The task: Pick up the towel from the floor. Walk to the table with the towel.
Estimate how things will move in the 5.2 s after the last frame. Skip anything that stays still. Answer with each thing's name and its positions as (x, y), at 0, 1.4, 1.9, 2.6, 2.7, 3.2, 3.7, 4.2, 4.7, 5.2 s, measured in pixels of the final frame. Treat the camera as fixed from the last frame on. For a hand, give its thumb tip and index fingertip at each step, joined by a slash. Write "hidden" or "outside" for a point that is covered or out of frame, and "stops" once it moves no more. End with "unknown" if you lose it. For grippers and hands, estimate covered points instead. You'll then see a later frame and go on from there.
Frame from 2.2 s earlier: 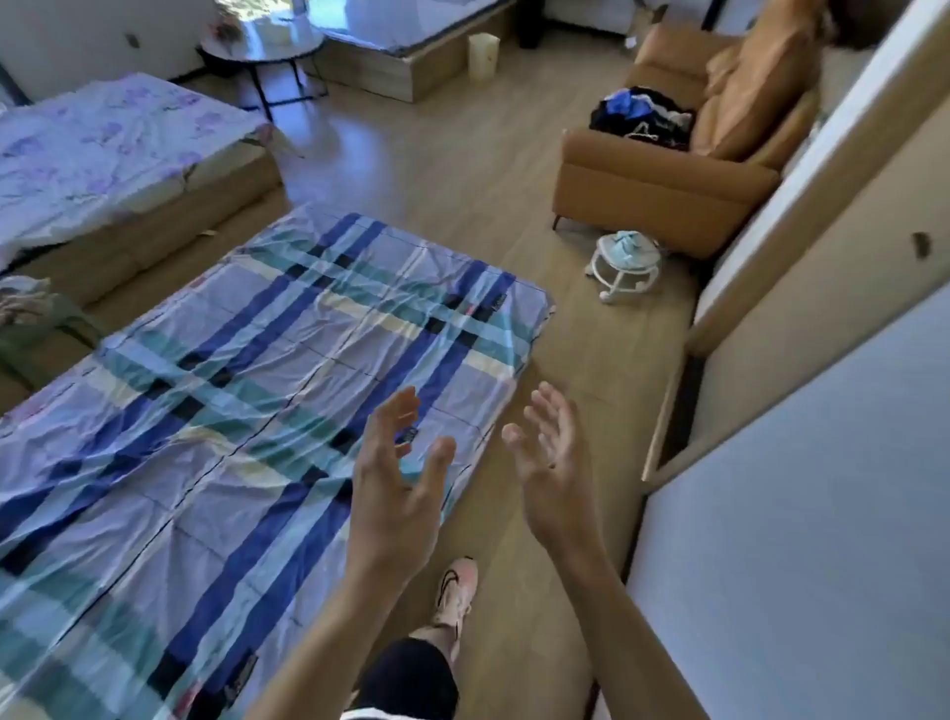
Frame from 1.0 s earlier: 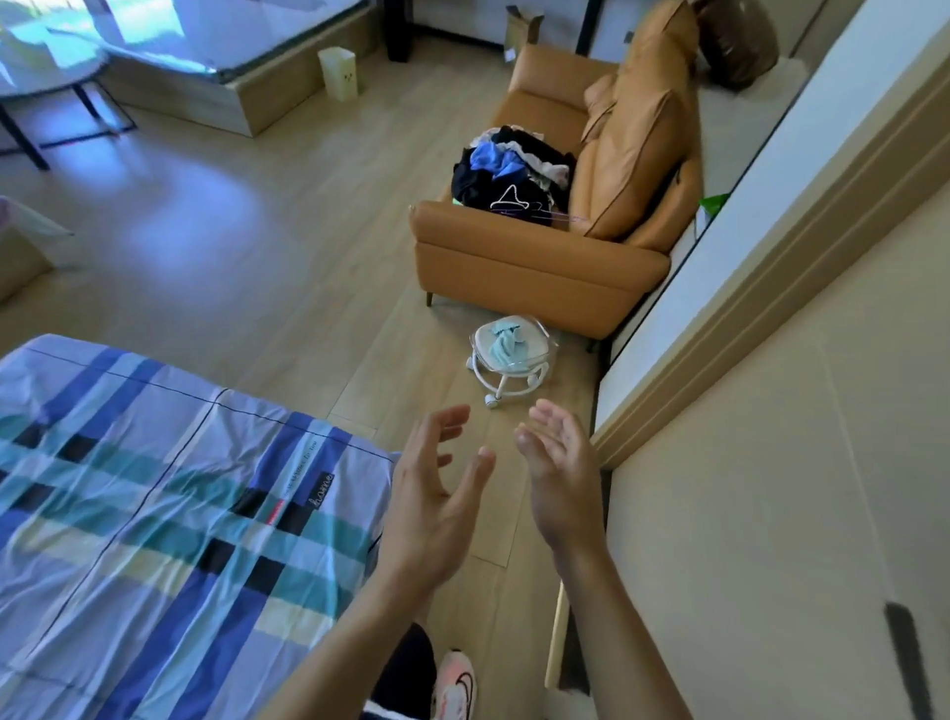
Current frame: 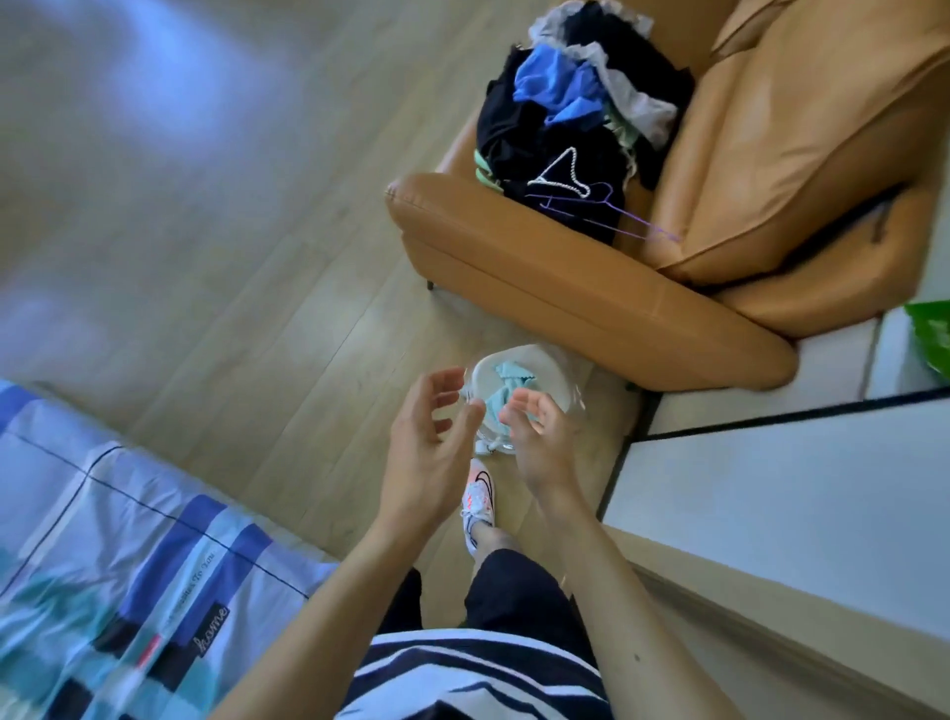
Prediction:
light blue towel: (509, 386) (515, 383) (384, 292) outside outside outside outside outside outside outside
left hand: (475, 395)/(469, 372) (453, 386)/(448, 382) (371, 283)/(365, 275) outside outside outside outside outside outside outside
right hand: (506, 408)/(509, 397) (497, 404)/(505, 402) (392, 289)/(379, 288) outside outside outside outside outside outside outside

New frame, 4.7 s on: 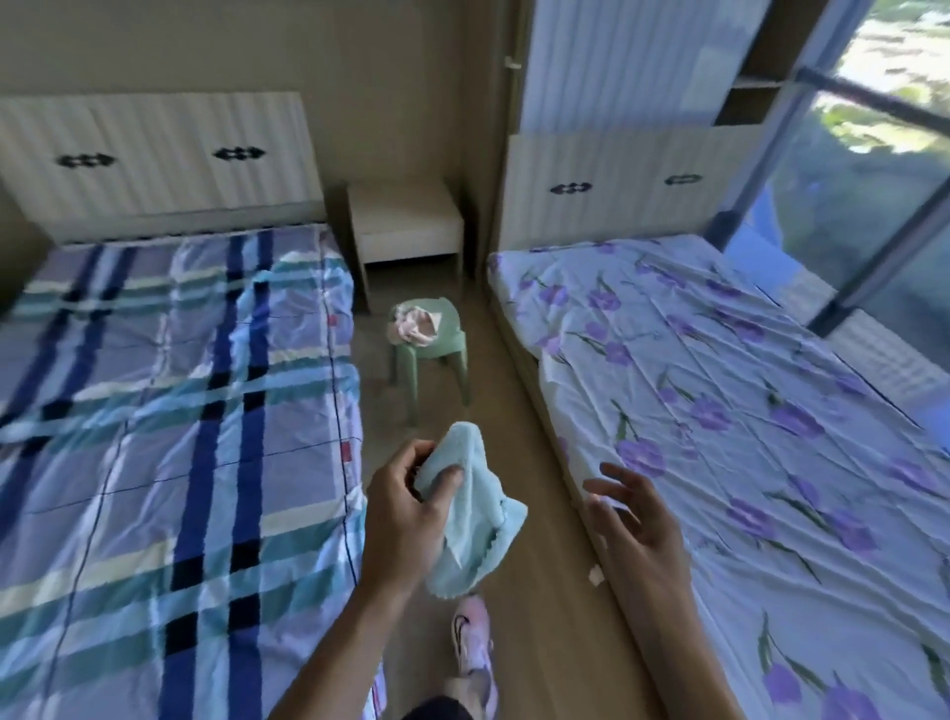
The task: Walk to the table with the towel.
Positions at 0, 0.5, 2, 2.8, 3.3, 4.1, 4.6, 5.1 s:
light blue towel: (471, 509) (421, 300) (364, 280) (335, 238) (237, 219) outside hidden hidden
beige towel: (414, 325) (414, 325) (413, 323) (368, 257) (267, 251) (485, 714) outside hidden
left hand: (458, 470)/(452, 465) (413, 282)/(408, 283) (362, 285)/(360, 279) (335, 245)/(332, 239) (270, 210)/(239, 215) outside unknown
right hand: (590, 501)/(595, 474) (488, 303)/(489, 301) (419, 342)/(416, 343) (366, 234)/(359, 229) (258, 226)/(246, 216) outside unknown

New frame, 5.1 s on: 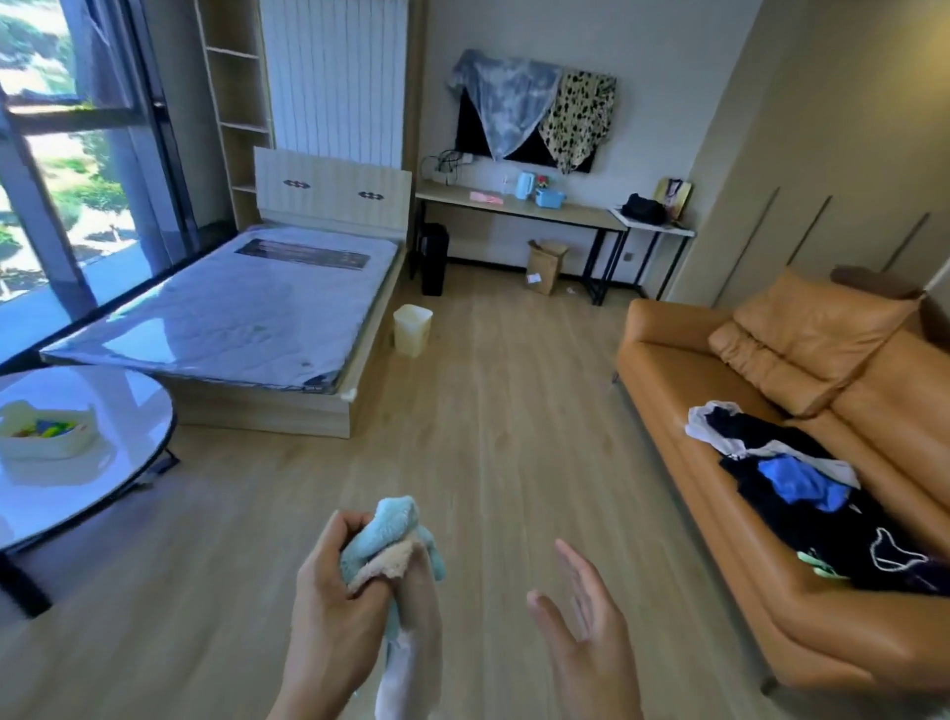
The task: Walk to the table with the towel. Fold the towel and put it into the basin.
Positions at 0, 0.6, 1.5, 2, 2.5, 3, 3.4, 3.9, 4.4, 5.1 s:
light blue towel: (386, 531) (436, 343) (477, 211) (498, 184) (507, 171) (520, 163) (525, 154) (524, 159) (522, 171) (512, 178)
beige towel: (410, 631) (451, 330) (481, 212) (504, 191) (512, 177) (521, 163) stops
left hand: (390, 561)/(395, 545) (448, 319)/(443, 318) (480, 196)/(478, 192) (503, 175)/(502, 170) (512, 162)/(510, 161) (522, 153)/(522, 151) (528, 147)/(528, 146) (527, 152)/(528, 149) (528, 159)/(526, 157) (515, 160)/(516, 159)
right hand: (524, 604)/(544, 542) (497, 362)/(518, 329) (504, 214)/(511, 204) (519, 185)/(526, 180) (523, 172)/(527, 169) (530, 160)/(535, 158) (537, 154)/(540, 152) (541, 158)/(543, 156) (531, 159)/(531, 161) (528, 160)/(531, 160)

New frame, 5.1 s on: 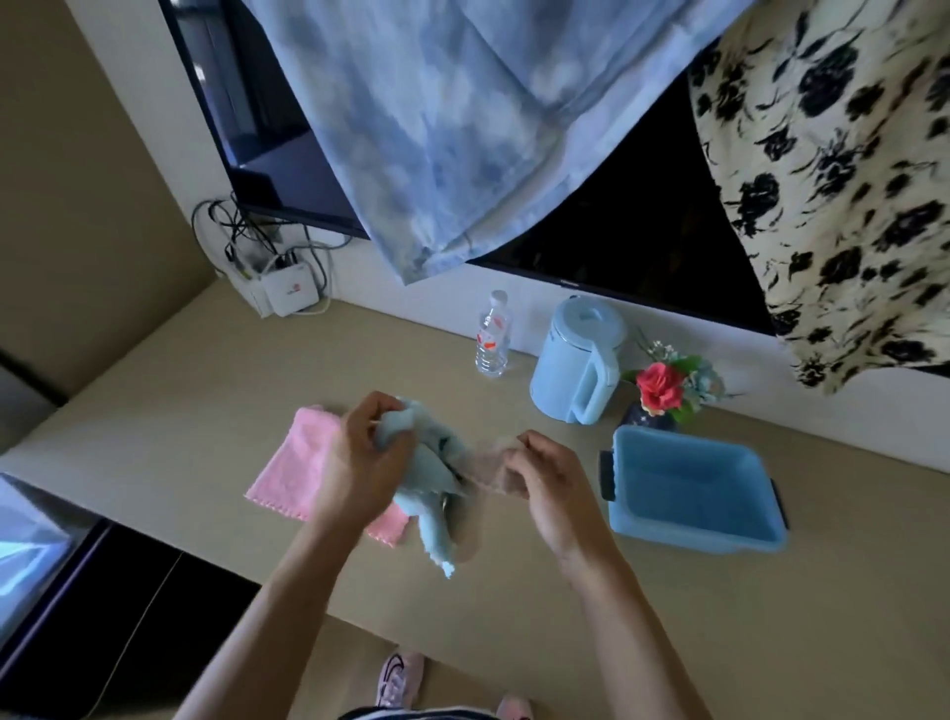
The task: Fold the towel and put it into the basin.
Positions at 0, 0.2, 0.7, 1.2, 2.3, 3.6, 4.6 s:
light blue towel: (426, 468) (367, 446) (325, 465) stops
beige towel: (482, 482) (471, 468) (498, 451) (507, 465) (546, 463) (490, 584) (491, 582)
left hand: (404, 432)/(411, 419) (339, 403)/(345, 390) (515, 455)/(520, 427) (557, 386)/(519, 408) (478, 425)/(461, 423) (423, 564)/(418, 564) (457, 605)/(454, 569)
right hand: (504, 455)/(519, 480) (518, 436)/(532, 464) (537, 405)/(537, 438) (546, 411)/(576, 362) (637, 449)/(645, 457) (580, 629)/(582, 620) (529, 629)/(533, 596)

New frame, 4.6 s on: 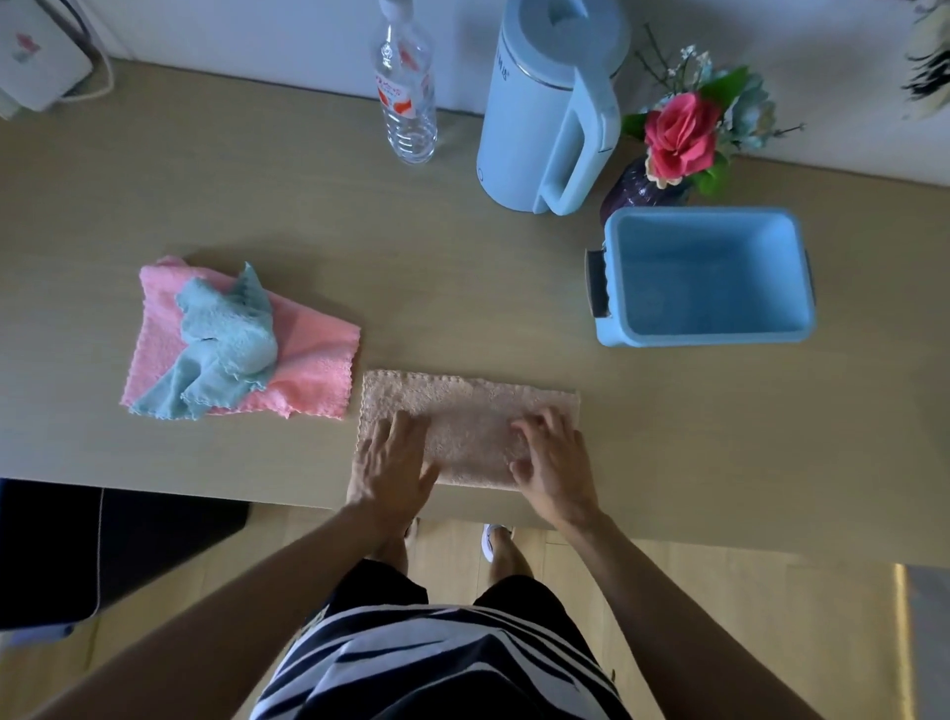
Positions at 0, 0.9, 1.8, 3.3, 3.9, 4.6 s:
beige towel: (468, 430) (488, 393) (496, 419) (480, 436) (667, 355) (743, 280)
left hand: (435, 464)/(423, 427) (446, 524)/(453, 462) (469, 429)/(453, 411) (478, 427)/(473, 405) (648, 355)/(637, 310) (706, 309)/(703, 263)
right hand: (517, 467)/(517, 434) (500, 486)/(493, 476) (534, 414)/(535, 406) (505, 437)/(571, 400) (709, 379)/(762, 338) (776, 280)/(756, 252)

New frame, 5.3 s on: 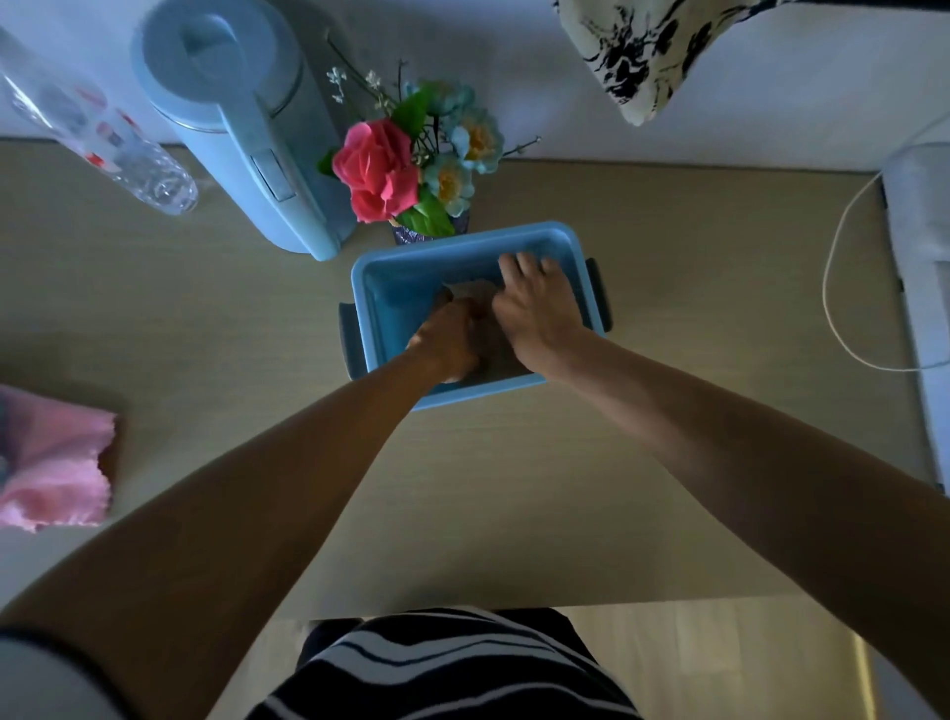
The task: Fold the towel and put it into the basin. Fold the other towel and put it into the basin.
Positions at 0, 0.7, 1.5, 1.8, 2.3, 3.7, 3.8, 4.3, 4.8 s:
light blue towel: outside outside outside outside outside (114, 392) (119, 402) (135, 367) (144, 401)
beige towel: (487, 330) (487, 333) (461, 336) stops
left hand: (478, 355)/(482, 313) (448, 348)/(450, 289) (44, 493)/outside (4, 485)/outside outside outside outside outside outside
right hand: (523, 314)/(511, 297) (514, 318)/(504, 290) (102, 487)/(119, 427) (66, 515)/(86, 453) outside outside/(43, 369) outside/(42, 393) outside outside/(2, 371)

